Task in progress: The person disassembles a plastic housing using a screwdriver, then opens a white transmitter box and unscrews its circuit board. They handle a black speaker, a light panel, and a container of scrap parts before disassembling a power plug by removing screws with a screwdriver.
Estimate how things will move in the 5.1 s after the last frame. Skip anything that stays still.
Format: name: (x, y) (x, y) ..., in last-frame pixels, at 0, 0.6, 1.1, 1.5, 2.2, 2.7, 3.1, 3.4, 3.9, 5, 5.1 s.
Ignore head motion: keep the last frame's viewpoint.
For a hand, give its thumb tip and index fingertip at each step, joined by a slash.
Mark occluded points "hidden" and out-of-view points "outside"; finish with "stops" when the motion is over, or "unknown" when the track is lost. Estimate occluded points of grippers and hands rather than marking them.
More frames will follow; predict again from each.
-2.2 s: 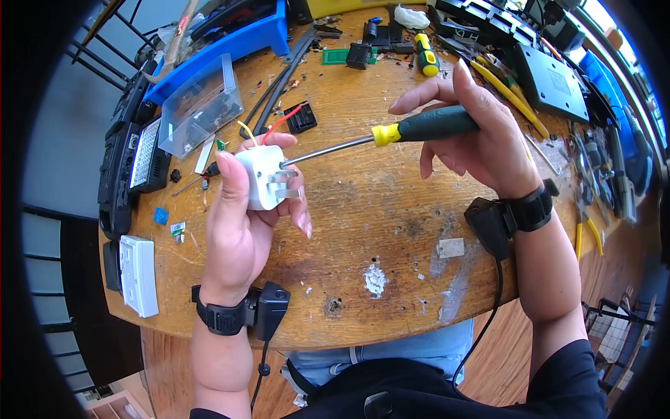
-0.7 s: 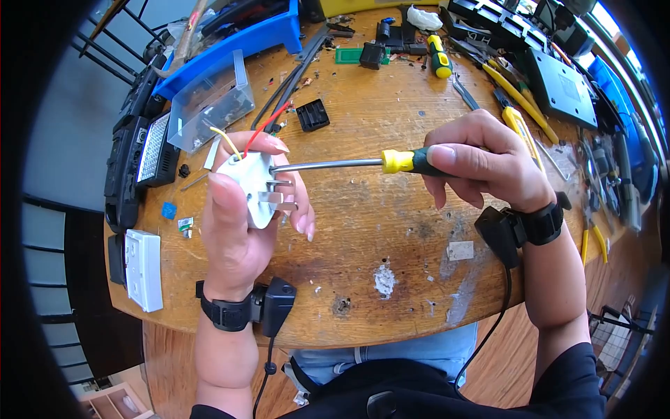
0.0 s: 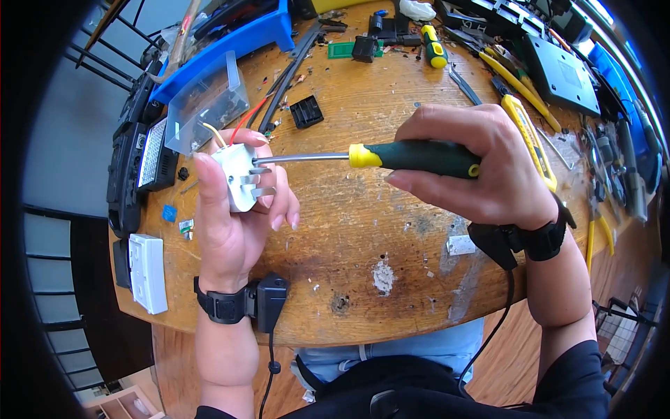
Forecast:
green and yellow long screwdriver: (382, 156) (365, 172) (413, 160) (388, 170) (388, 159) (381, 156) (370, 166) (352, 179) (383, 145) (358, 169) (355, 167)
white plug body with red and yellow wires: (241, 178) (245, 174) (252, 173) (236, 174) (233, 175) (227, 176) (222, 173) (224, 170) (229, 169) stops
white plug cover: (222, 170) (226, 166) (231, 163) (216, 165) (211, 165) (205, 168) (201, 166) (205, 164) (207, 163) (216, 164) (214, 163)
left hand: (180, 161)/(259, 137) (190, 148)/(267, 142) (186, 151)/(272, 131) (177, 149)/(258, 134) (169, 155)/(249, 136) (162, 159)/(244, 136) (161, 155)/(239, 137) (168, 146)/(246, 138) (165, 148)/(251, 129) (174, 149)/(255, 133) (177, 144)/(253, 131)
right hand: (406, 183)/(411, 155) (406, 175)/(404, 157) (480, 152)/(424, 124) (403, 189)/(417, 115) (435, 178)/(423, 93) (415, 181)/(415, 108) (394, 191)/(396, 138) (390, 203)/(389, 194) (424, 185)/(414, 119) (464, 166)/(376, 131) (405, 155)/(371, 158)

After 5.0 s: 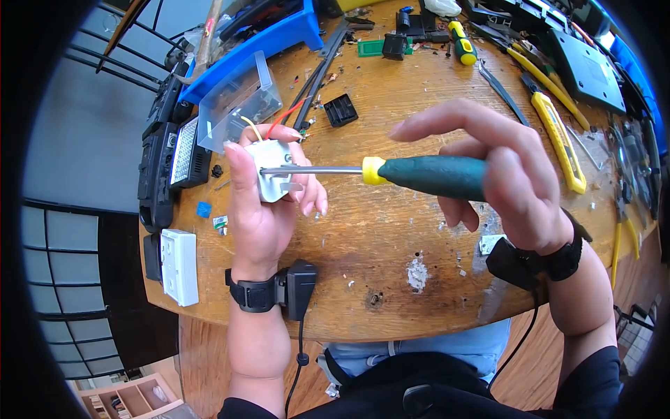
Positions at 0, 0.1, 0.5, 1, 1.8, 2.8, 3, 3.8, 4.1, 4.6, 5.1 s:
green and yellow long screwdriver: (398, 172) (394, 169) (389, 175) (407, 192) (389, 183) (409, 182) (399, 174) (412, 184) (408, 178) (395, 189) (400, 172)
white plug body with red and yellow wires: (272, 171) (270, 169) (272, 169) (285, 175) (284, 169) (280, 170) (282, 170) (281, 171) (288, 169) (278, 167) (278, 166)
white plug cover: (254, 164) (252, 163) (258, 164) (270, 170) (270, 165) (265, 164) (266, 164) (258, 164) (268, 160) (261, 159) (258, 159)
left hand: (211, 150)/(292, 133) (213, 145)/(289, 131) (227, 138)/(291, 138) (235, 140)/(303, 144) (239, 134)/(303, 142) (230, 144)/(298, 136) (228, 143)/(297, 136) (206, 157)/(300, 130) (214, 149)/(303, 132) (218, 147)/(292, 131) (216, 149)/(291, 128)
right hand: (500, 174)/(412, 132) (443, 159)/(408, 158) (412, 204)/(402, 160) (426, 268)/(422, 169) (425, 190)/(423, 177) (446, 268)/(435, 121) (428, 187)/(437, 132) (444, 287)/(454, 124) (440, 175)/(445, 126) (414, 223)/(431, 155) (425, 185)/(428, 110)

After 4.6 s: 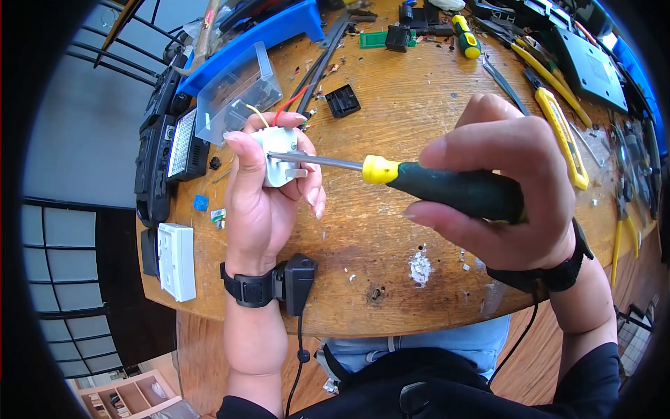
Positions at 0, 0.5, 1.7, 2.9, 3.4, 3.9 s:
green and yellow long screwdriver: (406, 177) (410, 160) (440, 105) (397, 186) stops
white plug body with red and yellow wires: (280, 156) (279, 155) (357, 195) (384, 191) (387, 189) (387, 198)
white plug cover: (262, 148) (259, 148) (333, 195) (359, 189) (360, 185) (355, 204)
left hand: (217, 134)/(294, 120) (215, 137)/(293, 116) (317, 227)/(369, 136) (355, 218)/(377, 149) (360, 205)/(379, 151) (335, 190)/(387, 165)
right hand: (423, 214)/(445, 141) (434, 175)/(439, 97) (444, 124)/(465, 104) (394, 224)/(355, 160) (393, 221)/(365, 150) (401, 223)/(361, 152)

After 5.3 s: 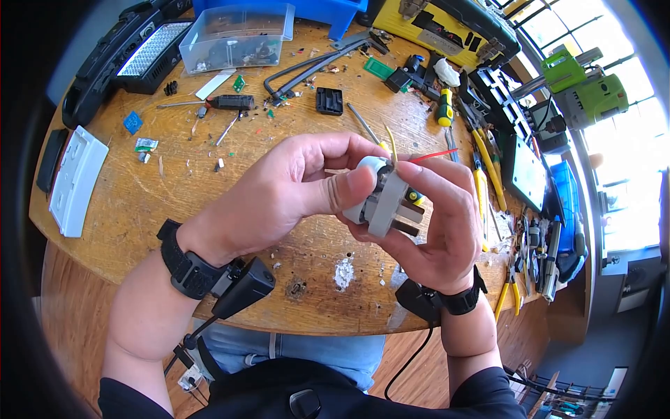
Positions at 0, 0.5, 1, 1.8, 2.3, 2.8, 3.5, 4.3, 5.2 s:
green and yellow long screwdriver: (410, 193) (410, 193) (413, 182) (484, 144) (475, 144) (464, 140) (466, 139) (456, 142) (458, 157)
white plug body with red and yellow wires: (387, 203) (383, 153) (392, 167) (338, 100) (337, 96) (332, 90) (332, 90) (320, 80) (325, 101)
white plug cover: (363, 189) (359, 150) (362, 163) (309, 94) (308, 88) (303, 84) (304, 85) (289, 69) (301, 90)
left hand: (378, 176)/(387, 163) (369, 209)/(374, 108) (370, 208)/(374, 131) (287, 73)/(339, 73) (293, 76)/(338, 72) (293, 75)/(332, 67) (289, 73)/(328, 60) (274, 70)/(314, 42) (297, 84)/(321, 67)
right hand: (370, 229)/(399, 162) (415, 161)/(438, 136) (392, 182)/(409, 167) (524, 170)/(510, 146) (506, 164)/(498, 144) (491, 165)/(488, 143) (496, 164)/(490, 143) (459, 177)/(486, 152) (475, 176)/(510, 149)

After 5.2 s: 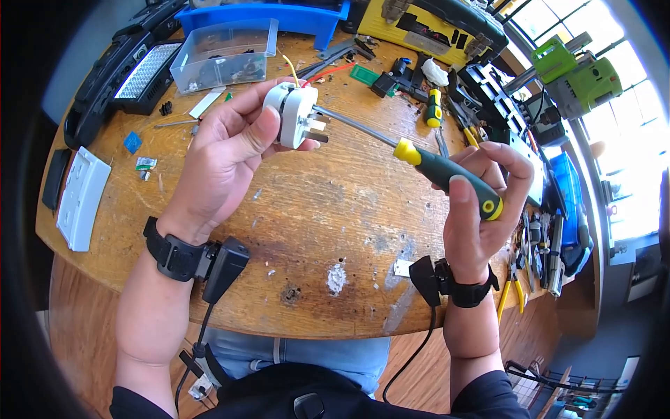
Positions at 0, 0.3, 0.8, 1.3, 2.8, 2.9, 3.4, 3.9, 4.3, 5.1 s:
green and yellow long screwdriver: (421, 159) (423, 161) (422, 143) (423, 147) (418, 152) (416, 151) (415, 156) (412, 152) (439, 144) (397, 145)
white plug body with red and yellow wires: (299, 115) (307, 114) (299, 106) (299, 105) (300, 114) (298, 112) (301, 115) (297, 112) (296, 109) (351, 177)
white plug cover: (276, 107) (278, 107) (275, 101) (276, 104) (278, 106) (274, 104) (278, 106) (274, 105) (272, 102) (324, 160)
left hand: (268, 104)/(297, 82) (267, 102)/(299, 82) (260, 91)/(299, 80) (255, 90)/(305, 89) (269, 98)/(301, 83) (267, 98)/(299, 83) (273, 102)/(298, 85) (278, 101)/(294, 88) (269, 96)/(294, 87) (311, 165)/(351, 134)
right hand: (452, 175)/(489, 145) (452, 185)/(494, 140) (467, 146)/(458, 135) (475, 139)/(458, 140) (459, 163)/(460, 140) (461, 168)/(474, 131) (455, 160)/(479, 129) (432, 171)/(472, 131) (477, 158)/(475, 134) (408, 161)/(417, 142)

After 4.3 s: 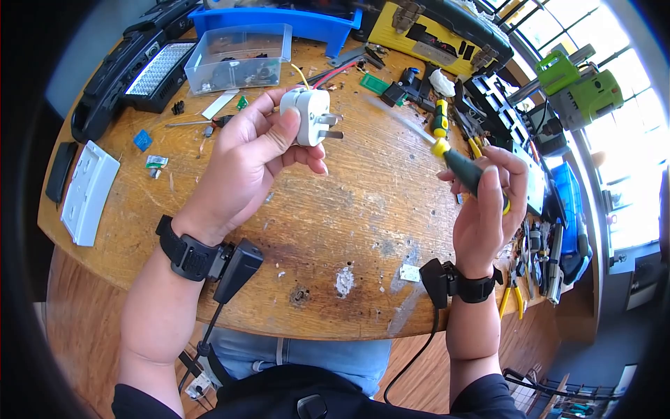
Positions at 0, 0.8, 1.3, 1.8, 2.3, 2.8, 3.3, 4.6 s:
green and yellow long screwdriver: (448, 155) (406, 154) (405, 148) stops
white plug body with red and yellow wires: (315, 117) (369, 184) (389, 191) (419, 177) (413, 198) (409, 208) (390, 220) (378, 184)
white plug cover: (292, 109) (345, 168) (364, 180) (353, 158) (329, 193) (321, 185) (326, 168) hidden
left hand: (292, 104)/(313, 95) (337, 173)/(367, 144) (374, 200)/(373, 157) (333, 139)/(368, 131) (338, 186)/(337, 174) (329, 187)/(329, 156) (380, 236)/(390, 199) (356, 193)/(374, 166)
right hand: (483, 170)/(482, 146) (415, 170)/(425, 151) (364, 223)/(386, 162) (417, 207)/(424, 134) (416, 234)/(419, 153) (412, 253)/(415, 170) (396, 262)/(389, 189) (445, 170)/(462, 159)

